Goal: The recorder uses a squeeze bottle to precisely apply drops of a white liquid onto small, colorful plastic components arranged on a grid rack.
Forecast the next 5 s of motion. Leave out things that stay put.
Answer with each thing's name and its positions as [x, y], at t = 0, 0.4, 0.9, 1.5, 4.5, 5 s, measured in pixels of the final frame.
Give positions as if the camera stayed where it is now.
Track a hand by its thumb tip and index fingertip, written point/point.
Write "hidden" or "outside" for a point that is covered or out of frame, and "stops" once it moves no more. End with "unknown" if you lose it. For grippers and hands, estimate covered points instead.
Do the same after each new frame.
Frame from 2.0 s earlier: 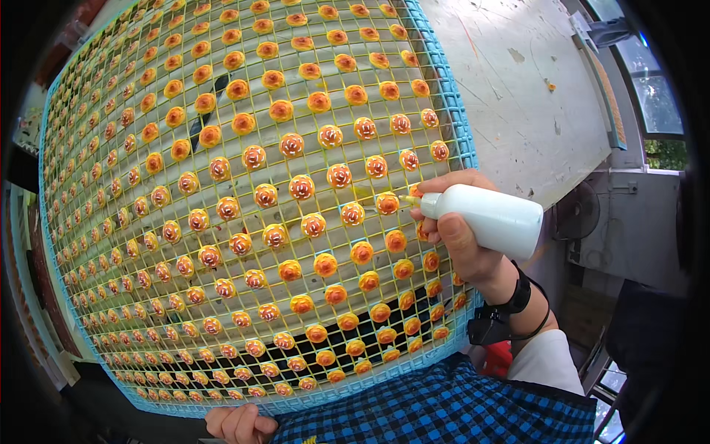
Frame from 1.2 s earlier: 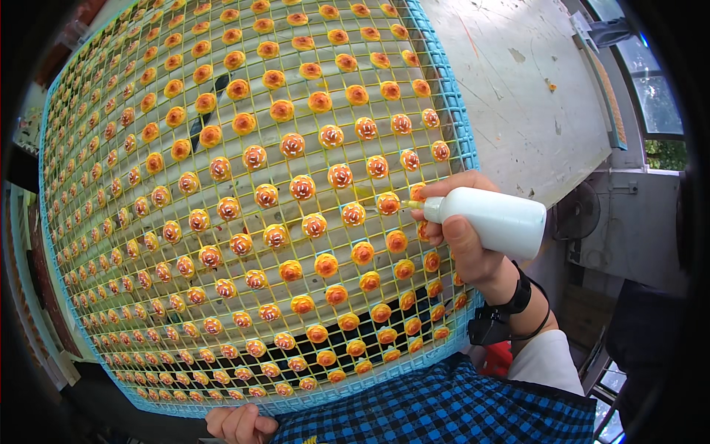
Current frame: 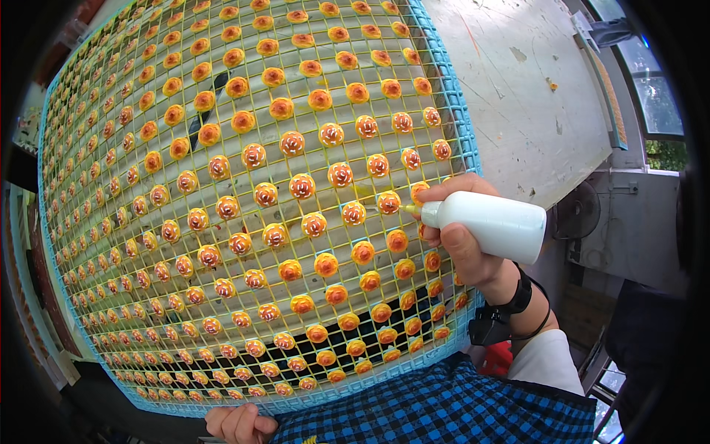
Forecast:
white squeeze bottle: [488, 224] [496, 222] [494, 222] [490, 224] [511, 223] [508, 222]
blue-framed grid rack of orange plastic flowers: [227, 206] [227, 206] [226, 207] [227, 207] [254, 196] [254, 196]
right hand: [439, 228]/[433, 211] [452, 222]/[440, 203] [458, 225]/[441, 195] [444, 231]/[438, 209] [482, 220]/[465, 195] [482, 221]/[463, 195]

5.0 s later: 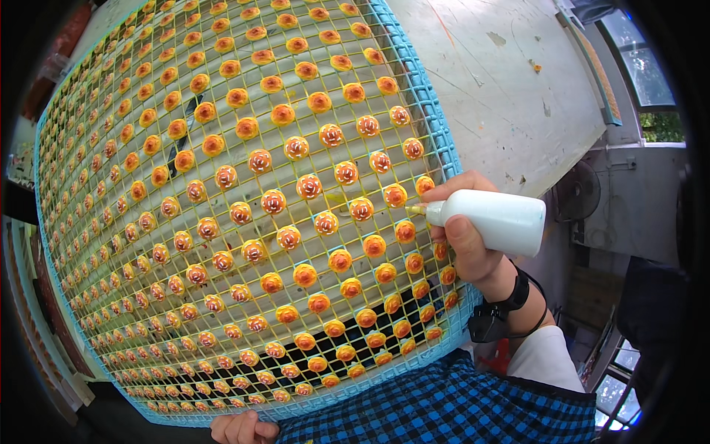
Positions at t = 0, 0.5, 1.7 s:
right hand: [457, 222]/[441, 195] [473, 214]/[449, 194] [467, 200]/[448, 180]

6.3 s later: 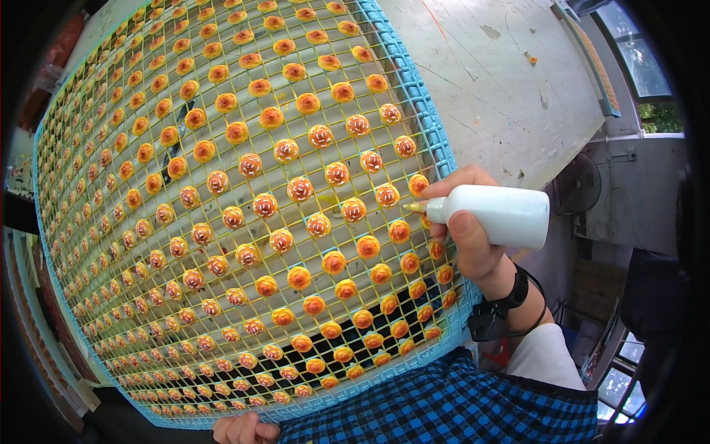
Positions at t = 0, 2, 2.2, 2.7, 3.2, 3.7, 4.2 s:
white squeeze bottle: [490, 214] [501, 211] [498, 210] [498, 213] [498, 212] [508, 214] [510, 186]
blue-framed grid rack of orange plastic flowers: hidden [224, 215] [225, 215] [225, 215] [224, 212] [223, 213] [230, 200]
right hand: [462, 216]/[440, 190] [465, 207]/[456, 175] [460, 207]/[453, 178] [458, 207]/[451, 190] [461, 205]/[454, 195] [483, 207]/[461, 183] [488, 174]/[467, 173]

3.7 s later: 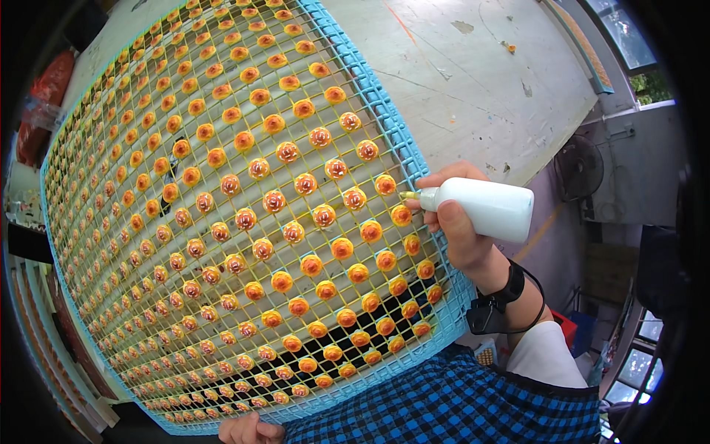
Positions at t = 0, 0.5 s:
white squeeze bottle: [479, 208] [482, 179]
right hand: [448, 203]/[431, 182] [455, 170]/[437, 172]

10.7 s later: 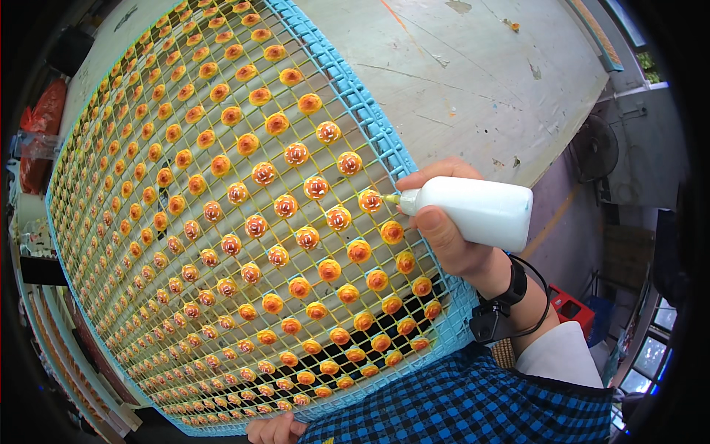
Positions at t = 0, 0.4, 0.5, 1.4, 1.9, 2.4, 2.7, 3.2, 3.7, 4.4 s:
white squeeze bottle: [468, 210] [467, 208] [469, 209] [470, 176] [486, 199] [311, 292] [293, 291] [329, 278] [457, 228] [484, 179]
blue-framed grid rack of orange plastic flowers: hidden hidden hidden [208, 246] [219, 236] [214, 244] [216, 244] [218, 247] [228, 232] [226, 235]
right hand: [408, 214]/[414, 191] [406, 211]/[412, 193] [408, 211]/[414, 193] [437, 163]/[421, 164] [458, 195]/[423, 188] [287, 329]/[280, 294] [275, 324]/[269, 300] [318, 297]/[296, 277] [438, 234]/[396, 231] [477, 171]/[419, 177]

